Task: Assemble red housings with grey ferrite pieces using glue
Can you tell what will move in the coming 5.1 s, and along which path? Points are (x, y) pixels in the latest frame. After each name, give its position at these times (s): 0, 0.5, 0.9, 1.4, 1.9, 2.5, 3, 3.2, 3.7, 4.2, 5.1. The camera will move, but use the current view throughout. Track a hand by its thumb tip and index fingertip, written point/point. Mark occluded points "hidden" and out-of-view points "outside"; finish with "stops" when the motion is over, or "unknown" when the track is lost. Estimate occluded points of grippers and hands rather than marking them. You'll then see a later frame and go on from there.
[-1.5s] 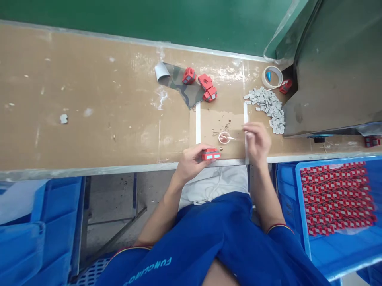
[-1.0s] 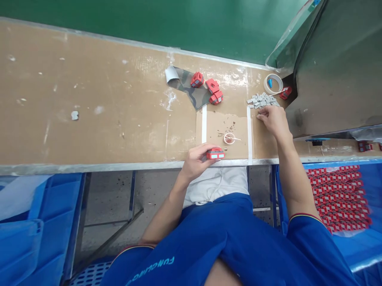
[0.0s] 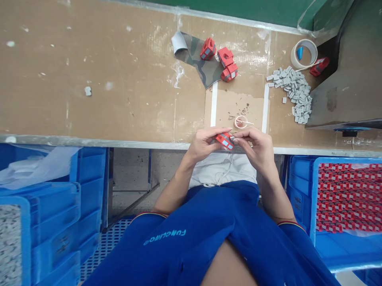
left hand: (228, 146)/(231, 130) (227, 145)/(231, 134) (228, 146)/(232, 134) (229, 146)/(232, 137) (229, 146)/(232, 129) (226, 146)/(231, 133) (228, 149)/(233, 133) (227, 147)/(231, 131) (225, 148)/(229, 130) (228, 147)/(229, 135) (227, 147)/(228, 137)
right hand: (234, 139)/(233, 140) (234, 140)/(230, 143) (234, 138)/(229, 141) (235, 144)/(227, 144) (236, 140)/(230, 138) (233, 143)/(229, 146) (231, 144)/(229, 145) (229, 142)/(228, 145) (230, 145)/(228, 149) (229, 146)/(230, 151) (228, 148)/(232, 154)

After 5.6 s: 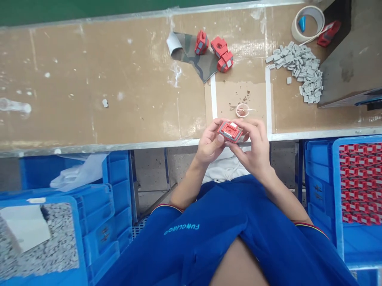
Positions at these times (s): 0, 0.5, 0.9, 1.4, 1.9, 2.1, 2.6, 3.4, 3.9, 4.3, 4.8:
red plastic housing: (231, 131) (239, 136) outside outside hidden hidden hidden hidden hidden hidden hidden
red plastic housing: (225, 62) (225, 62) (225, 62) (221, 62) (209, 99) (207, 109) (216, 121) (223, 125) stops
thin white glue stick: (248, 110) (248, 110) (248, 110) (248, 110) (248, 110) (248, 110) (245, 106) (246, 115) (234, 120) (242, 115) (247, 108)
left hand: (225, 137)/(228, 123) (239, 147)/(243, 126) (232, 88)/(232, 66) (223, 70)/(222, 63) (201, 97)/(208, 88) (200, 107)/(211, 97) (221, 132)/(221, 106) (230, 133)/(226, 120) stops
right hand: (228, 141)/(232, 123) (239, 143)/(238, 122) (376, 136)/outside outside unknown

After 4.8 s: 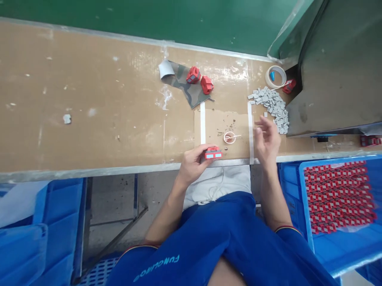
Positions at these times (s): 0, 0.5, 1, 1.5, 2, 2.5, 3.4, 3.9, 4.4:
red plastic housing: (213, 153) (214, 154) (214, 157) (215, 161) (215, 160) (218, 165) (213, 158) (215, 156) (210, 158)
small grey ferrite piece: (266, 114) (262, 116) (257, 136) (221, 157) (220, 156) (223, 162) hidden hidden hidden
left hand: (217, 158)/(216, 147) (216, 158)/(217, 145) (215, 159)/(219, 144) (217, 163)/(218, 151) (215, 161)/(218, 152) (218, 165)/(223, 156) (217, 165)/(219, 150) (217, 165)/(218, 151) (212, 167)/(213, 151)
right hand: (255, 128)/(255, 119) (262, 120)/(257, 118) (259, 137)/(258, 140) (223, 157)/(224, 161) (223, 157)/(224, 164) (225, 163)/(222, 166) (220, 160)/(216, 162) (220, 160)/(219, 164) (217, 167)/(217, 156)

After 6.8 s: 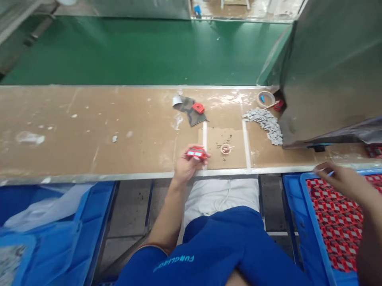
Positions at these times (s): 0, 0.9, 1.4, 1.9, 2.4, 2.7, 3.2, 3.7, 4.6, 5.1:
red plastic housing: (196, 154) (207, 161) (211, 161) (210, 162) (210, 162) (210, 162) (209, 163) (209, 163) (210, 167) (210, 166)
thin white glue stick: (229, 149) (230, 146) (227, 153) (218, 159) (230, 148) stops
small grey ferrite piece: hidden hidden hidden hidden hidden hidden (247, 118) (248, 134) (215, 163) (214, 163)
left hand: (199, 157)/(202, 148) (213, 167)/(212, 158) (215, 167)/(214, 159) stops
right hand: (313, 171)/(317, 174) (231, 146)/(232, 148) (230, 153)/(231, 154) (219, 159)/(219, 160) (234, 149)/(231, 149) (242, 134)/(241, 126) (247, 120)/(245, 122) (250, 136)/(246, 137) (217, 163)/(213, 163) (216, 164)/(212, 166)

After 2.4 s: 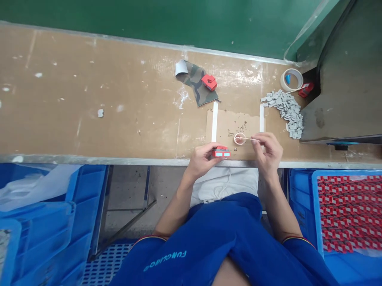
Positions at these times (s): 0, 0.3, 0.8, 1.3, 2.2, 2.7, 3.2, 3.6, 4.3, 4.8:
red plastic housing: (221, 153) (222, 153) (220, 153) (222, 154) (222, 159) (222, 158) (224, 161) (225, 161) (223, 154) (224, 154)
small grey ferrite piece: hidden hidden (265, 103) (264, 122) (229, 155) (227, 154) (228, 159) hidden hidden hidden
left hand: (226, 158)/(225, 149) (226, 159)/(224, 150) (225, 159)/(225, 149) (225, 159)/(227, 148) (225, 163)/(227, 149) (224, 161)/(227, 148) (225, 166)/(227, 149) (225, 165)/(227, 154) (225, 163)/(227, 148) (224, 161)/(224, 146)
right hand: (252, 140)/(248, 140) (262, 123)/(261, 112) (265, 105)/(261, 107) (266, 125)/(260, 126) (231, 155)/(226, 155) (230, 156)/(224, 157) (231, 160)/(226, 157) (232, 161)/(231, 169) (229, 158)/(226, 161) (228, 158)/(224, 160)

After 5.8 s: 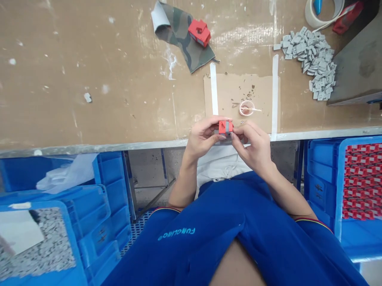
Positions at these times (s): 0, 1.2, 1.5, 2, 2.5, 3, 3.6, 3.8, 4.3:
red plastic housing: (226, 127) (221, 129) (228, 141) (378, 160) outside hidden hidden hidden hidden
red plastic housing: (199, 33) (199, 33) (199, 33) (199, 33) (194, 34) (220, 113) (224, 124) (225, 126) (228, 126)
thin white glue stick: (252, 110) (252, 110) (252, 110) (252, 110) (252, 110) (252, 110) (251, 106) (254, 102) (256, 108)
left hand: (228, 139)/(230, 122) (224, 142)/(226, 125) (227, 152)/(226, 130) (281, 93)/(293, 62) (215, 47)/(198, 33) (221, 121)/(216, 95) (232, 133)/(227, 121) (231, 134)/(228, 118) (232, 134)/(230, 119)
right hand: (233, 134)/(230, 138) (231, 140)/(229, 143) (237, 157)/(231, 153) outside outside outside (256, 105)/(254, 106) (263, 98)/(261, 104) (271, 100)/(269, 109)

